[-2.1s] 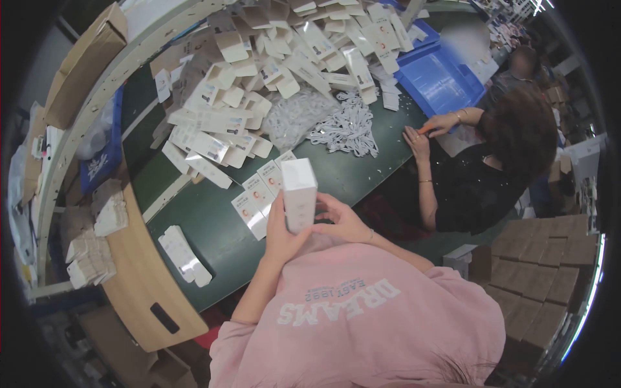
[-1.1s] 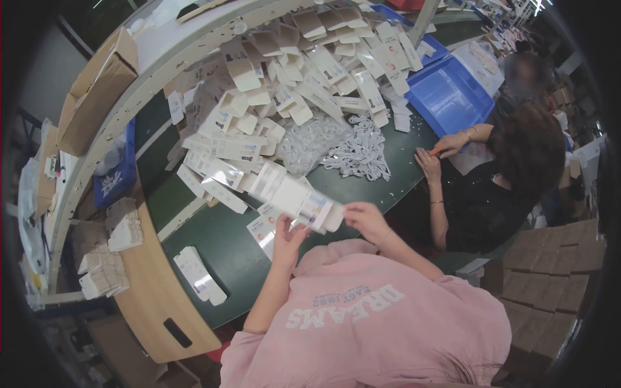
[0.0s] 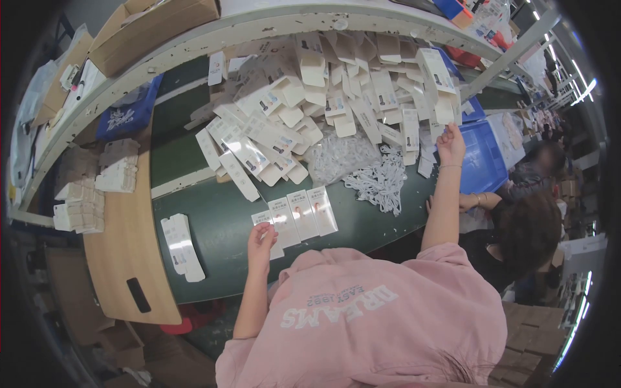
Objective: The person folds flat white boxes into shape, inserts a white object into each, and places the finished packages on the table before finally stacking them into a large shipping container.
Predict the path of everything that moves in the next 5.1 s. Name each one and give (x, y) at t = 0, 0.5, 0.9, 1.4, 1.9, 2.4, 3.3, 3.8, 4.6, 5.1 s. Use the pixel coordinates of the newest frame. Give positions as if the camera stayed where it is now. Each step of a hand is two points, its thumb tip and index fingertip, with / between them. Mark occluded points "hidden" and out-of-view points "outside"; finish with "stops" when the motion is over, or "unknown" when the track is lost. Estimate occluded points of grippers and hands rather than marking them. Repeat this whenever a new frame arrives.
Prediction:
white printed carton: (439, 80) (427, 54) (411, 54) hidden hidden hidden hidden hidden hidden hidden
white printed carton: (181, 247) (181, 247) (181, 247) (179, 242) (255, 231) (323, 243) (337, 253) (344, 261) (339, 263) (313, 238)
left hand: (271, 227)/(269, 226) (261, 236)/(257, 233) (235, 239)/(234, 236) (192, 245)/(170, 246) (253, 254)/(227, 218) (327, 262)/(326, 233) (339, 269)/(339, 256) (348, 276)/(344, 271) (332, 270)/(329, 243) (328, 250)/(314, 230)
right hand: (448, 123)/(452, 125) (433, 77)/(435, 77) (429, 74)/(426, 76) (397, 186)/(398, 186) (344, 216)/(337, 211) (339, 250)/(335, 239) (355, 245)/(349, 238) (359, 252)/(341, 251) (350, 266)/(349, 249) (353, 268)/(357, 243)

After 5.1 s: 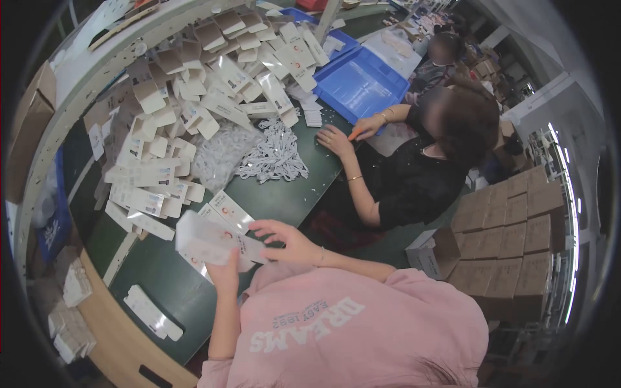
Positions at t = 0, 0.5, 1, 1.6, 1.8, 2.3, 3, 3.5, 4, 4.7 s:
white printed carton: (213, 242) (214, 215) (216, 221) (316, 69) (297, 37) (275, 18) hidden hidden hidden hidden
white printed carton: (152, 312) (152, 312) (152, 312) (152, 312) (152, 312) (152, 312) (152, 312) (147, 310) (212, 274) (240, 263)
left hand: (234, 246)/(215, 235) (213, 236)/(210, 228) (226, 232)/(208, 216) (184, 249)/(184, 248) (176, 263)/(177, 263) (175, 271)/(177, 272) (162, 294)/(154, 297) (158, 308)/(140, 319) (217, 285)/(189, 262) (256, 267)/(239, 244)
right hand: (263, 251)/(252, 225) (276, 223)/(275, 223) (272, 224)/(270, 224) (331, 111)/(331, 109) (317, 74)/(318, 74) (285, 36)/(287, 35) (271, 103)/(273, 92) (293, 204)/(295, 204) (246, 259)/(239, 241) (257, 248)/(266, 256)

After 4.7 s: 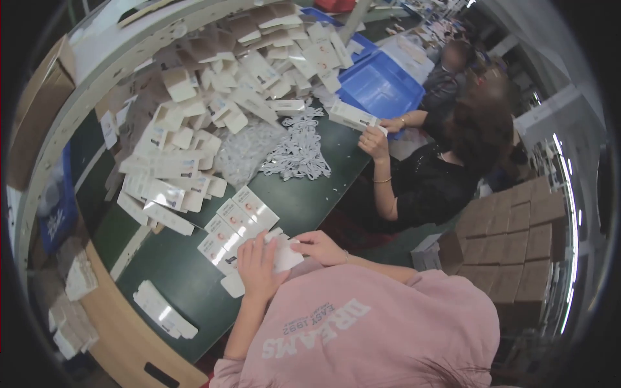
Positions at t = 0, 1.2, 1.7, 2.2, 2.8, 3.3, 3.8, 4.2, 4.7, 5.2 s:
white printed carton: (272, 260) (284, 266) (285, 261) (284, 257) (281, 249) (281, 250) (282, 249) (277, 247) (244, 232) (287, 172)
left hand: (295, 263)/(277, 241) (302, 276)/(292, 239) (303, 270)/(282, 252) (299, 263)/(287, 253) (295, 260)/(289, 252) (287, 260)/(300, 259) (301, 271)/(279, 237) (275, 262)/(252, 232) (254, 239)/(246, 226) (268, 237)/(249, 223)
right hand: (291, 245)/(301, 253) (295, 259)/(298, 268) (294, 251)/(289, 258) (294, 248)/(287, 252) (296, 236)/(287, 236) (295, 236)/(288, 238) (299, 239)/(282, 231) (300, 243)/(289, 228) (297, 262)/(290, 234) (328, 191)/(329, 191)

